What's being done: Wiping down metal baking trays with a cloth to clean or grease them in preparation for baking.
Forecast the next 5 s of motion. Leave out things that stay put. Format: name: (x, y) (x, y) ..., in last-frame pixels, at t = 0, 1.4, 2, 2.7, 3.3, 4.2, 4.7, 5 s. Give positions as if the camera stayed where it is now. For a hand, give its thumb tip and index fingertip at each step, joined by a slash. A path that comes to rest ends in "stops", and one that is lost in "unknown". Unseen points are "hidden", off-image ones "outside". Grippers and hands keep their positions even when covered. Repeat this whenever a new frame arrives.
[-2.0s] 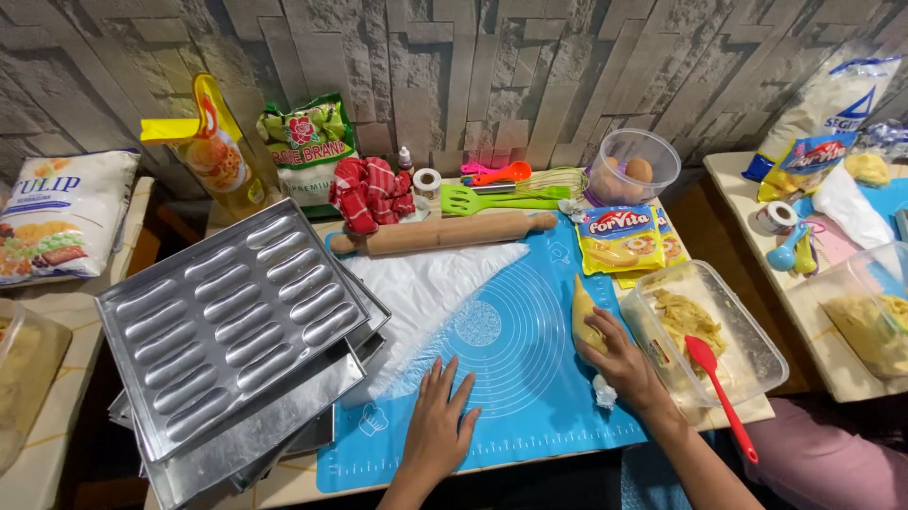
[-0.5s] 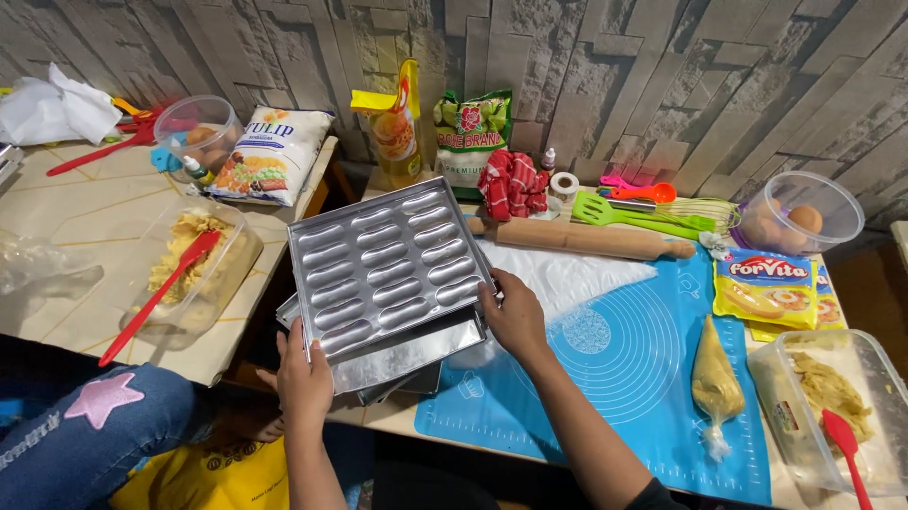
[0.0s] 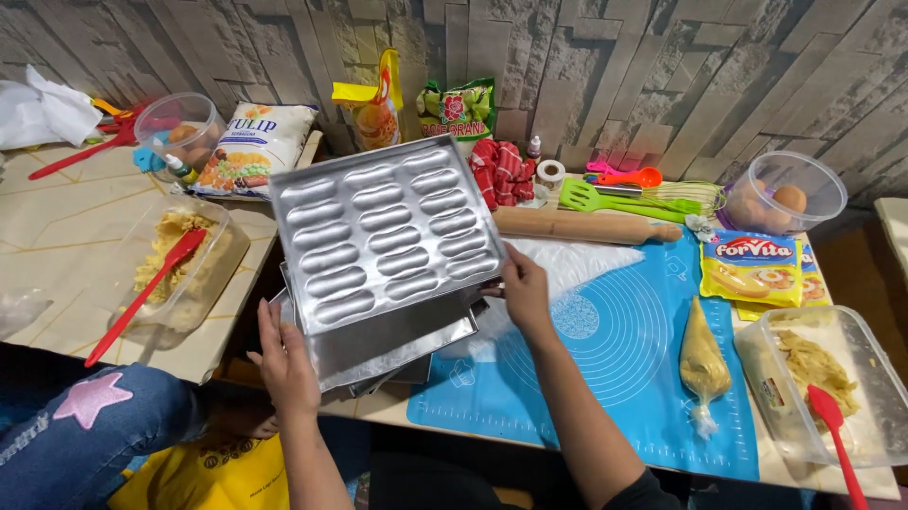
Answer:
metal baking tray with oblong molds: (384, 231) (590, 372) (578, 362) (578, 362) (573, 354) (583, 369) (585, 370) (578, 367)
white wiping tissue: hidden hidden hidden hidden hidden (594, 128) (608, 384) (632, 367)
left hand: (287, 324)/(261, 301) (505, 384)/(532, 343) (484, 359)/(496, 360) (515, 330)/(519, 314) (547, 278)/(546, 261) (533, 277)/(539, 267) (522, 284)/(532, 275) (516, 280)/(533, 272)
right hand: (507, 260)/(504, 242) (657, 238)/(641, 241) (568, 168)/(555, 164) (690, 210)/(694, 201) (542, 191)/(544, 190) (614, 103)/(620, 106) (622, 331)/(613, 328) (615, 389)/(629, 362)

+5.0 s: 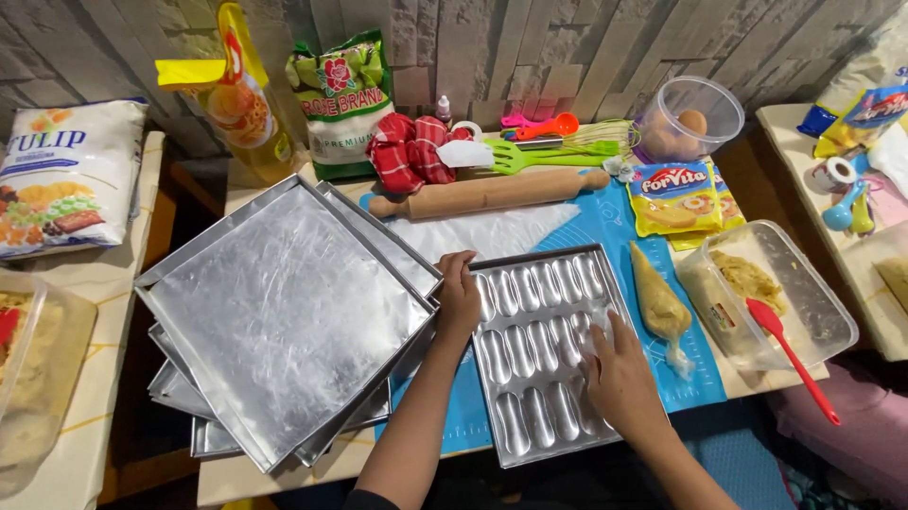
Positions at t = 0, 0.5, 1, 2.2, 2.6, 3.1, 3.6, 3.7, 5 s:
metal baking tray with oblong molds: (553, 350) (552, 349) (550, 347) (560, 349) (562, 350) (568, 348) (580, 360) (584, 364) (566, 361)
white wiping tissue: (599, 330) hidden hidden (506, 274) (504, 305) (470, 269) (488, 336) (500, 356) (537, 336)
left hand: (462, 269)/(477, 255) (474, 272)/(477, 261) (466, 270)/(476, 262) (461, 262)/(471, 256) (462, 267)/(472, 260) (459, 262)/(467, 255) (469, 262)/(473, 260) (474, 262)/(470, 262) (490, 274)/(498, 270)
right hand: (588, 357)/(594, 326) (549, 300)/(540, 286) (579, 343)/(557, 316) (522, 276)/(509, 267) (507, 306)/(497, 305) (478, 282)/(468, 278) (508, 345)/(490, 343) (518, 353)/(503, 356) (558, 335)/(540, 333)

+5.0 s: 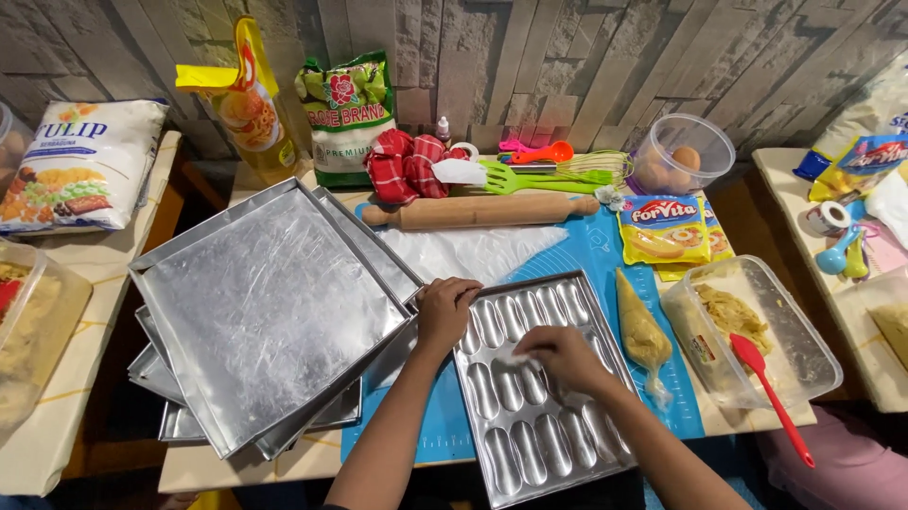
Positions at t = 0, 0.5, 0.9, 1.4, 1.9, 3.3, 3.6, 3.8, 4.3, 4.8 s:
white wiping tissue: (514, 356) (571, 287) (575, 345) (542, 286) (557, 345) (549, 328) (570, 382) (550, 383) (516, 357) (521, 407)
right hand: (535, 357)/(516, 353) (575, 315)/(563, 290) (587, 351)/(577, 340) (552, 300)/(545, 288) (578, 351)/(559, 349) (574, 361)/(547, 327) (587, 406)/(569, 387) (577, 397)/(557, 381) (526, 389)/(514, 359) (539, 423)/(526, 407)

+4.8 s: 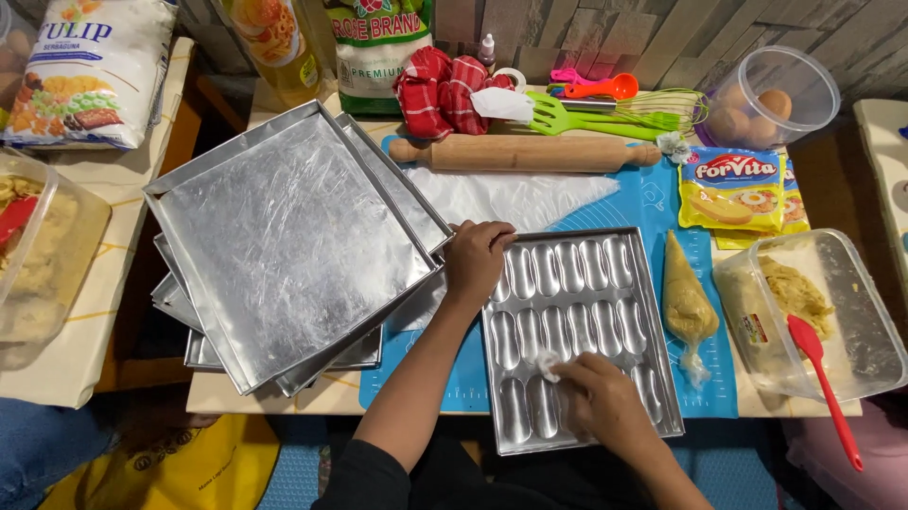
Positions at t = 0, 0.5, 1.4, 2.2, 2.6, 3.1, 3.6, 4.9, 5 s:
metal baking tray with oblong molds: (575, 336) (579, 317) (578, 317) (580, 314) (574, 317) stops
white wiping tissue: (548, 367) (529, 274) (536, 304) (536, 338) (542, 245) (548, 326) (580, 288) (525, 287) (514, 291)
left hand: (508, 235)/(513, 232) (486, 233)/(505, 212) (476, 255)/(507, 220) (476, 254)/(506, 219) (478, 244)/(505, 222) stops
right hand: (565, 385)/(553, 368) (523, 322)/(527, 284) (532, 360)/(540, 310) (540, 365)/(528, 337) (571, 260)/(544, 242) (575, 347)/(549, 335) (592, 319)/(565, 292) (525, 343)/(520, 295) (512, 346)/(500, 300)

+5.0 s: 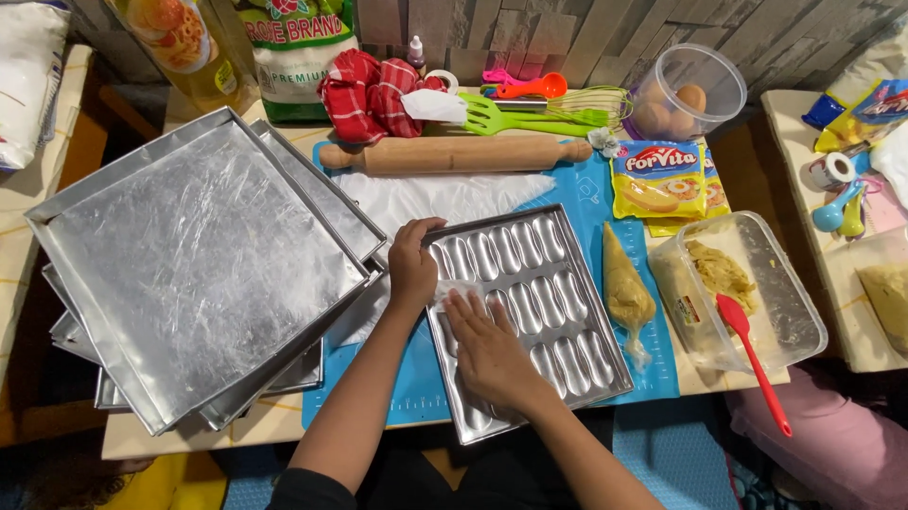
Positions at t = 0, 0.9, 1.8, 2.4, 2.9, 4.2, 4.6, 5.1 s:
metal baking tray with oblong molds: (521, 319) (519, 313) (519, 313) (517, 307) (505, 269) stops
white wiping tissue: (457, 295) (476, 382) (497, 363) (505, 384) (483, 346) (522, 275) (484, 278) (522, 296)
left hand: (418, 247)/(444, 225) (414, 261)/(443, 225) (416, 260)/(444, 225) (425, 245)/(440, 216) (418, 269)/(424, 198) stops
right hand: (458, 350)/(444, 304) (496, 429)/(465, 397) (494, 418)/(487, 375) (524, 405)/(503, 402) (476, 392)/(470, 355) (545, 307)/(534, 286) (472, 328)/(479, 290) (492, 357)/(514, 300)

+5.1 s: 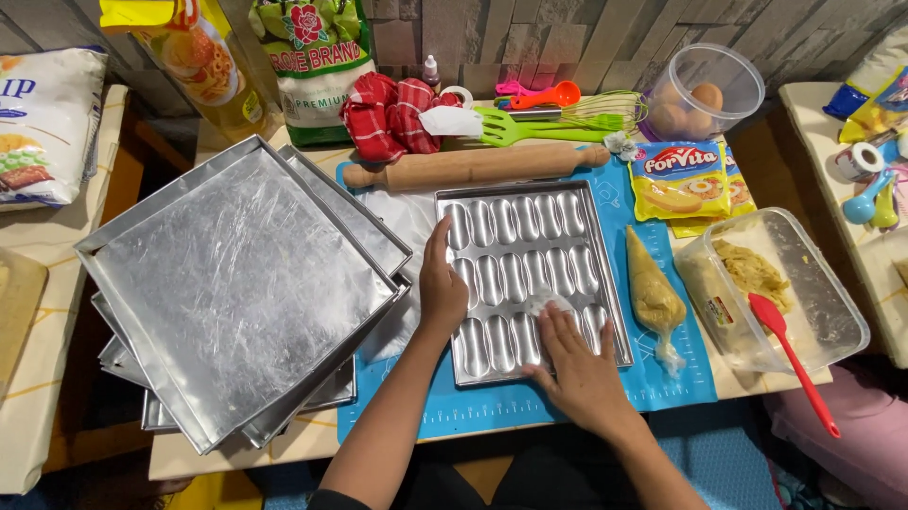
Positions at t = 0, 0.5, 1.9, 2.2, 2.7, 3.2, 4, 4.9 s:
white wiping tissue: (549, 305) (489, 317) (576, 296) (559, 335) (527, 293) (580, 260) (593, 347) (501, 366)
right hand: (521, 367)/(541, 309) (487, 391)/(484, 329) (549, 341)/(564, 306) (540, 380)/(550, 336) (507, 343)/(527, 295) (557, 294)/(571, 261) (610, 355)/(591, 348) (501, 368)/(495, 361)

